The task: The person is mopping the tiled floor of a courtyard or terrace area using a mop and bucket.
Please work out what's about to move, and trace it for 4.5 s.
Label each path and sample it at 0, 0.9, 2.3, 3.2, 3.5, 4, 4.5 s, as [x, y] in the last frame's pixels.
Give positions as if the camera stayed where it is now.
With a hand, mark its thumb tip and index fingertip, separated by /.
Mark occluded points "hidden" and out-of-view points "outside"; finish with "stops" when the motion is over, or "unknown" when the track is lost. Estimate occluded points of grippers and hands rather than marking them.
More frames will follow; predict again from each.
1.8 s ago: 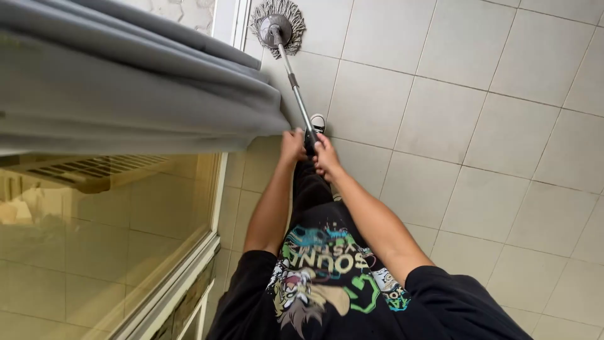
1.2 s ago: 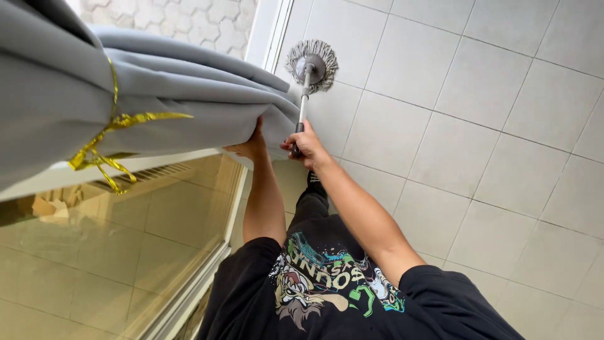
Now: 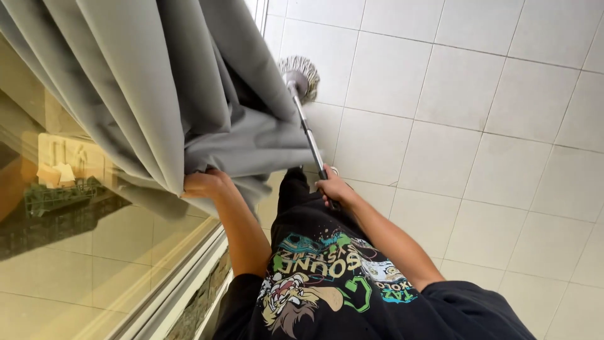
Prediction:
string mop with metal handle: [305, 124] [288, 95] [340, 139] [387, 140] [405, 88] [410, 152] [424, 115]
gray curtain with gold ribbon tie: [165, 99] [135, 71] [171, 70] [192, 56] stops
left hand: [176, 174]/[174, 170] [179, 133]/[203, 131] [245, 153]/[243, 136] [378, 196]/[379, 202] [385, 136]/[382, 132] [401, 199]/[396, 191] [403, 159]/[399, 159]
right hand: [318, 184]/[325, 167] [295, 156]/[305, 145] [336, 198]/[343, 193] [389, 209]/[391, 200] [394, 144]/[396, 138] [397, 213]/[397, 208] [404, 177]/[402, 175]

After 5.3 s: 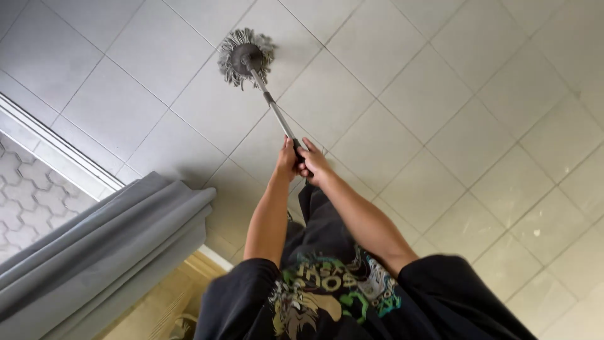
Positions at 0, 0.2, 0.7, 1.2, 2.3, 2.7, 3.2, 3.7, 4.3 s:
string mop with metal handle: [268, 97] [293, 111] [293, 45] [344, 46] [369, 1] [346, 78] [302, 193] [299, 224] [240, 248]
left hand: [294, 138]/[291, 136] [314, 153]/[309, 149] [319, 101]/[313, 101] [374, 103]/[366, 103] [393, 50]/[397, 54] [381, 122]/[388, 128] [365, 209]/[375, 206] [365, 235]/[374, 229] [296, 254]/[304, 250]
right hand: [299, 148]/[305, 140] [324, 169]/[325, 162] [326, 96]/[326, 96] [390, 94]/[388, 94] [416, 56]/[410, 56] [399, 132]/[392, 124] [365, 215]/[357, 203] [362, 246]/[353, 232] [291, 273]/[286, 261]

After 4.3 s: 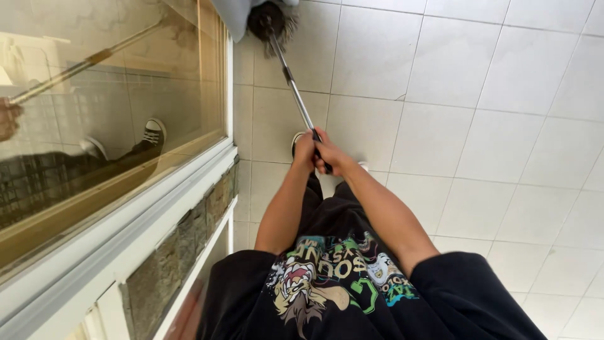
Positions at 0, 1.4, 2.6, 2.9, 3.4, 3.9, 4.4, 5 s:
string mop with metal handle: [287, 74] [340, 97] [368, 84] [371, 149] [395, 76] [346, 144] [344, 123] [339, 126]
left hand: [315, 138]/[321, 144] [347, 165]/[349, 167] [370, 141]/[365, 140] [369, 209]/[365, 202] [378, 183]/[372, 175] [361, 206]/[354, 197] [355, 193]/[350, 186] [357, 180]/[349, 169]
right hand: [313, 141]/[314, 129] [353, 165]/[356, 157] [368, 150]/[371, 140] [371, 222]/[373, 211] [382, 141]/[387, 133] [360, 218]/[364, 205] [358, 191]/[359, 179] [351, 184]/[355, 171]

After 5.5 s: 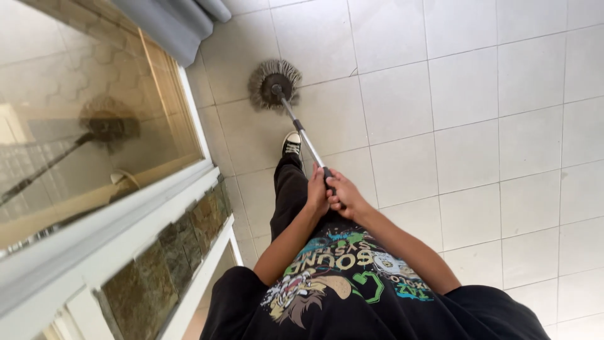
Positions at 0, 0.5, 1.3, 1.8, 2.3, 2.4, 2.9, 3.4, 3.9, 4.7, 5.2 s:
string mop with metal handle: [297, 125] [299, 52] [383, 24] [413, 81] [399, 24] [394, 46] [367, 64] [400, 97] outside [458, 45] [530, 17]
left hand: [323, 173]/[316, 167] [316, 101]/[311, 98] [386, 92]/[377, 89] [431, 127]/[410, 126] [407, 87]/[393, 85] [406, 102]/[393, 99] [390, 114]/[374, 113] [416, 141]/[397, 136] [442, 41]/[421, 46] [474, 99]/[450, 101] [553, 73]/[521, 77]
right hand: [329, 178]/[332, 170] [327, 108]/[332, 103] [403, 79]/[402, 75] [432, 145]/[427, 142] [406, 89]/[405, 82] [412, 111]/[410, 107] [386, 118]/[384, 112] [424, 155]/[420, 149] [431, 52]/[428, 49] [481, 92]/[471, 93] [537, 82]/[524, 84]

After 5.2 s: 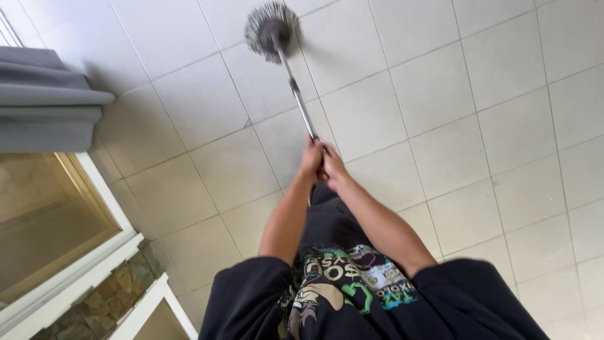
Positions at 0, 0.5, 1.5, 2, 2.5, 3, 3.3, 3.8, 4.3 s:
string mop with metal handle: [293, 85] [327, 132] [368, 108] [377, 23] [398, 44] outside [427, 56] [444, 35] [441, 14]
left hand: [325, 140]/[314, 138] [342, 182]/[329, 176] [390, 169]/[373, 162] [409, 82]/[391, 82] [429, 103]/[408, 102] [403, 25]/[388, 23] [451, 114]/[431, 107] [470, 93]/[446, 90] [460, 78]/[437, 72]
right hand: [321, 146]/[320, 144] [342, 188]/[339, 184] [385, 175]/[378, 175] [390, 94]/[388, 93] [428, 115]/[421, 115] [412, 36]/[408, 40] [459, 128]/[452, 123] [471, 107]/[463, 105] [466, 85]/[461, 81]

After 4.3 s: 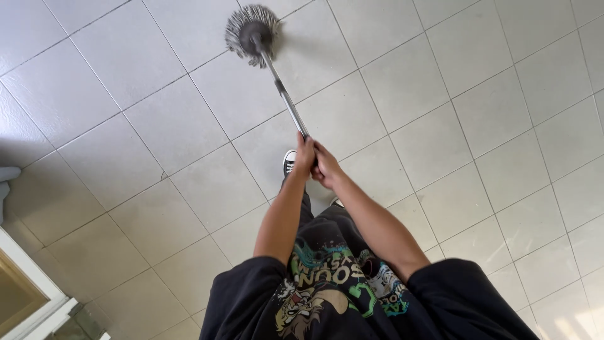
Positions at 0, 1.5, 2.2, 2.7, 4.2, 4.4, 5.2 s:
string mop with metal handle: [279, 86] [335, 139] [320, 54] [378, 111] [373, 22] [393, 63] outside
left hand: [314, 139]/[300, 131] [338, 171]/[357, 187] [348, 108]/[360, 126] [389, 161]/[396, 172] [391, 79]/[382, 90] [416, 126]/[404, 131] [411, 63]/[394, 66]
right hand: [308, 152]/[314, 144] [352, 191]/[353, 182] [347, 118]/[346, 110] [413, 162]/[407, 155] [400, 79]/[394, 75] [431, 124]/[424, 120] [416, 60]/[408, 63]

